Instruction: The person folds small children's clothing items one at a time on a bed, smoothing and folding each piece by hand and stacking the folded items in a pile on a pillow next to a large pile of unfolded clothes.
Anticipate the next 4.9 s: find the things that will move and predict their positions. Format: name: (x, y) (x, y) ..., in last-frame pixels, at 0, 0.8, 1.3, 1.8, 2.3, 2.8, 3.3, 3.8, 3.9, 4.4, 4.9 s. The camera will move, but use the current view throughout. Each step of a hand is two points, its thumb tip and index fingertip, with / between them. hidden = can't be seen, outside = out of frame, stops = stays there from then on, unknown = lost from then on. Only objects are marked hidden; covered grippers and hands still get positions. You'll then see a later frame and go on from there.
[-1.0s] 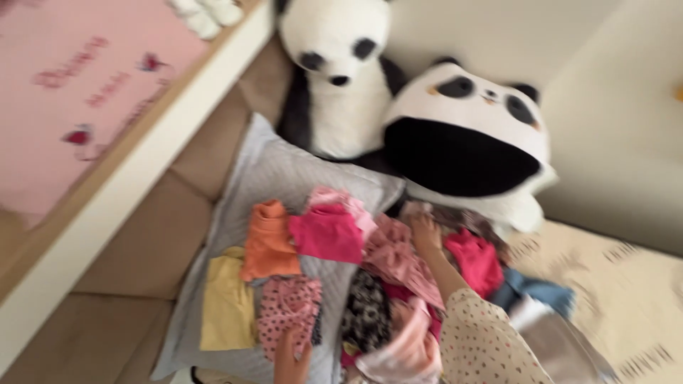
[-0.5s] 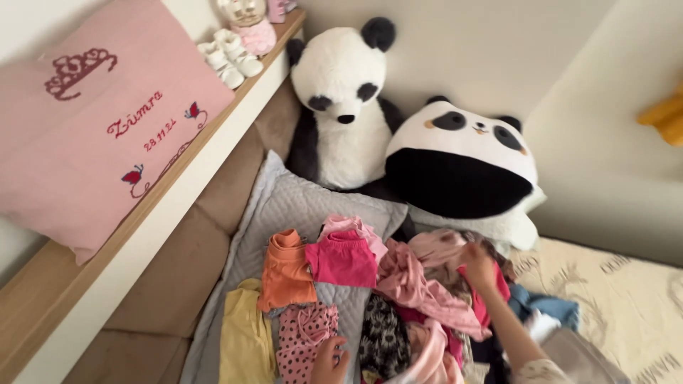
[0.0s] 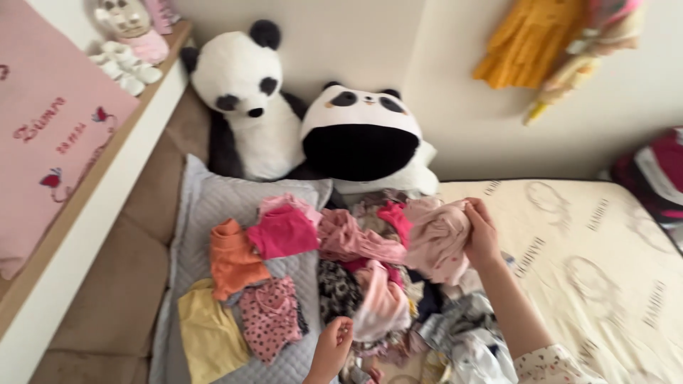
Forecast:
light pink patterned baby pants: (438, 237) outside outside outside outside outside outside outside outside outside outside
left hand: (353, 329)/(351, 324) outside outside outside outside outside outside outside outside outside outside
right hand: (470, 204)/(465, 203) outside outside outside outside outside outside outside outside outside outside

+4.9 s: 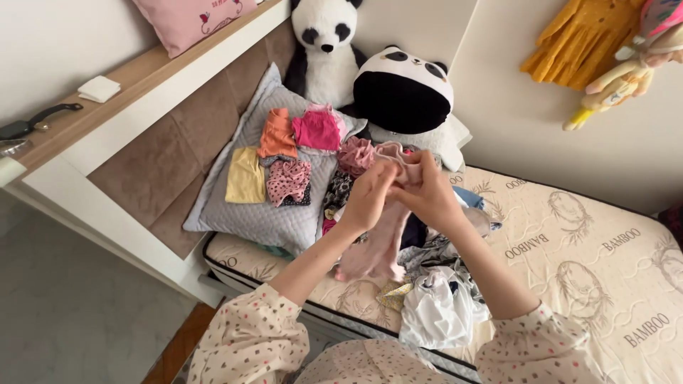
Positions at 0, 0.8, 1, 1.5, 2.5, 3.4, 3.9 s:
light pink patterned baby pants: (386, 222) (397, 217) (382, 202) (374, 171) (301, 225) (290, 148) (283, 143)
left hand: (398, 177)/(401, 185) (356, 219)/(367, 209) (346, 210)/(345, 198) (317, 220)/(349, 223) (294, 216)/(298, 212) (283, 137)/(266, 148) (276, 132)/(274, 140)
right hand: (391, 189)/(409, 163) (447, 140)/(449, 125) (421, 127)/(427, 111) (409, 168)/(411, 146) (337, 199)/(340, 179) (396, 194)/(399, 189) (376, 178)/(377, 175)

